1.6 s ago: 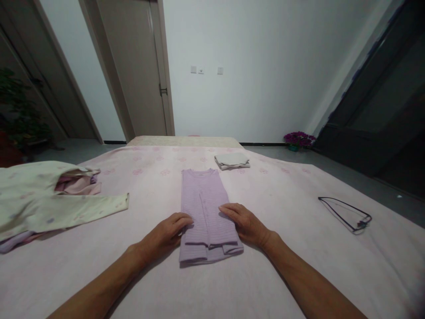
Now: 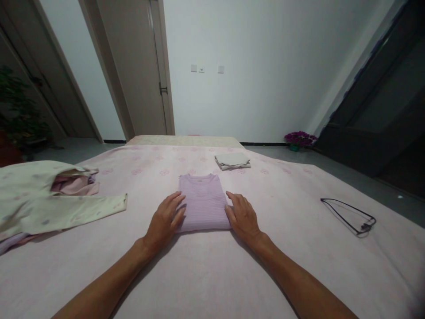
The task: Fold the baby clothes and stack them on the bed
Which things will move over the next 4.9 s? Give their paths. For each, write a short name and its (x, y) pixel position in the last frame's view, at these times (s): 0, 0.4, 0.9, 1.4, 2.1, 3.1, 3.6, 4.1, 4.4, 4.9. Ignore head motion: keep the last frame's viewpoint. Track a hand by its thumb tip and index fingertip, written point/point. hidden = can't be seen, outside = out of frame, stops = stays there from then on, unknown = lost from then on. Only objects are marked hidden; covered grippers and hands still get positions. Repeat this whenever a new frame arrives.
lilac ribbed baby shirt: (203, 204) (203, 204) (201, 201) (201, 218) (200, 200) (199, 202) (198, 203) (199, 205) (199, 199) (200, 198)
left hand: (183, 210)/(186, 198) (188, 232)/(195, 206) (175, 223)/(187, 208) (178, 233)/(188, 223) (180, 201)/(176, 192) (193, 205)/(193, 193) (179, 194)/(172, 186) (183, 195)/(181, 192) (182, 193)/(182, 185) (168, 210)/(180, 206)
right hand: (228, 206)/(225, 193) (219, 228)/(214, 205) (234, 224)/(219, 209) (226, 233)/(217, 216) (223, 194)/(220, 194) (206, 200)/(206, 189) (216, 192)/(217, 186) (217, 198)/(216, 198) (222, 194)/(218, 189) (233, 200)/(228, 198)

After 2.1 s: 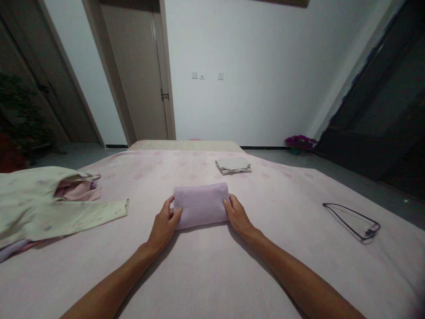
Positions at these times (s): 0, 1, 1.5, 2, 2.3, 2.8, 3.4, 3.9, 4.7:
left hand: (182, 207)/(177, 197) (194, 210)/(194, 198) (180, 200)/(173, 191) (185, 200)/(182, 197) (183, 198)/(183, 190) (169, 216)/(181, 212) (175, 199)/(173, 195) (180, 201)/(183, 190) (192, 216)/(199, 213)
right hand: (224, 199)/(221, 199) (207, 206)/(207, 194) (217, 197)/(218, 191) (219, 203)/(217, 203) (223, 199)/(219, 194) (234, 205)/(229, 203) (222, 198)/(222, 188) (226, 192)/(226, 186) (198, 223)/(195, 201)

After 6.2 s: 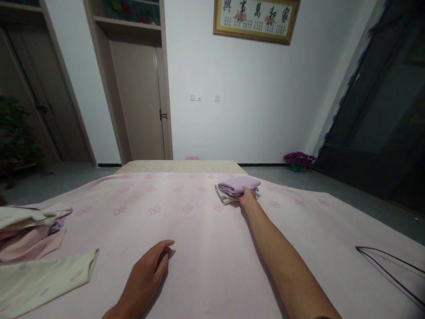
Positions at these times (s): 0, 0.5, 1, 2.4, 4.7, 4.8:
cream patterned baby shirt with purple collar: (27, 276) (27, 276) (27, 276) (27, 276) hidden outside
left hand: (167, 254)/(172, 244) (168, 255)/(174, 247) (169, 256)/(175, 249) (167, 259)/(175, 260) unknown
right hand: (241, 184)/(244, 179) (236, 189)/(241, 184) (244, 196)/(246, 186) (231, 216)/(224, 198) (214, 270)/(210, 250) (214, 270)/(210, 250)

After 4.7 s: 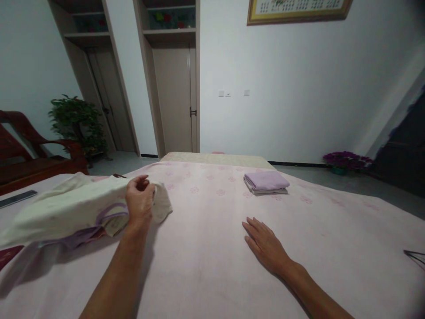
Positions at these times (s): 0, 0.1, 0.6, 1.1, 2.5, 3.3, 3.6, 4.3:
cream patterned baby shirt with purple collar: hidden (102, 222) (149, 241) (203, 243) (254, 262) (230, 266) (232, 257) (241, 284)
right hand: (247, 238)/(243, 225) (247, 238)/(243, 225) (248, 238)/(244, 226) (255, 230)/(248, 220) (295, 221)/(299, 211) (273, 219)/(271, 222) (274, 217)/(273, 221) (257, 228)/(250, 231)

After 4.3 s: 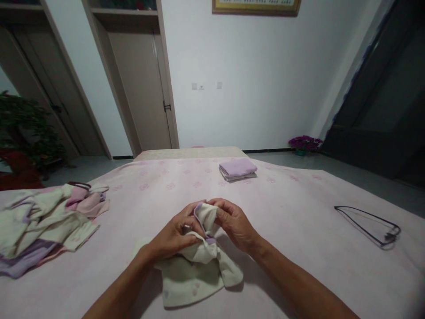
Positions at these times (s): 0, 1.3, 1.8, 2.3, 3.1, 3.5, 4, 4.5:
cream patterned baby shirt with purple collar: (199, 260) (202, 244) (202, 210) (209, 235) (203, 243) (198, 240) stops
left hand: (203, 238)/(204, 239) (181, 195)/(182, 199) (144, 175)/(143, 181) (109, 185)/(111, 179) (163, 195)/(160, 201) (174, 195)/(176, 191) (191, 200)/(192, 194) (184, 193)/(180, 196)
right hand: (215, 209)/(212, 213) (216, 219)/(208, 207) (238, 192)/(235, 193) (259, 142)/(257, 150) (245, 208)/(250, 209) (242, 190)/(245, 193) (263, 199)/(264, 201) (268, 200)/(273, 203)

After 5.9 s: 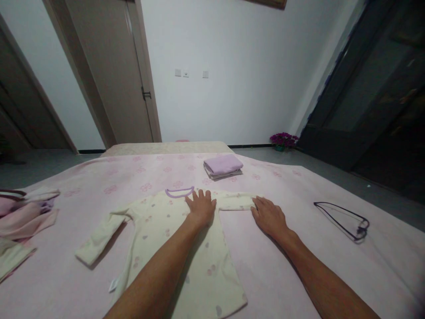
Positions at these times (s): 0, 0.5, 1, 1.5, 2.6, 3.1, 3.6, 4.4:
cream patterned baby shirt with purple collar: (174, 237) (173, 238) (173, 238) (174, 238) (174, 238) (174, 238) (179, 242) (185, 246)
left hand: (214, 200)/(209, 196) (223, 207)/(222, 197) (223, 205)/(220, 195) (224, 209)/(221, 196) (224, 209)/(221, 196) (204, 239)/(207, 218) unknown
right hand: (255, 207)/(254, 200) (262, 210)/(255, 208) (266, 211)/(260, 211) (241, 205)/(237, 195) (246, 205)/(251, 194) (247, 205)/(250, 194) unknown

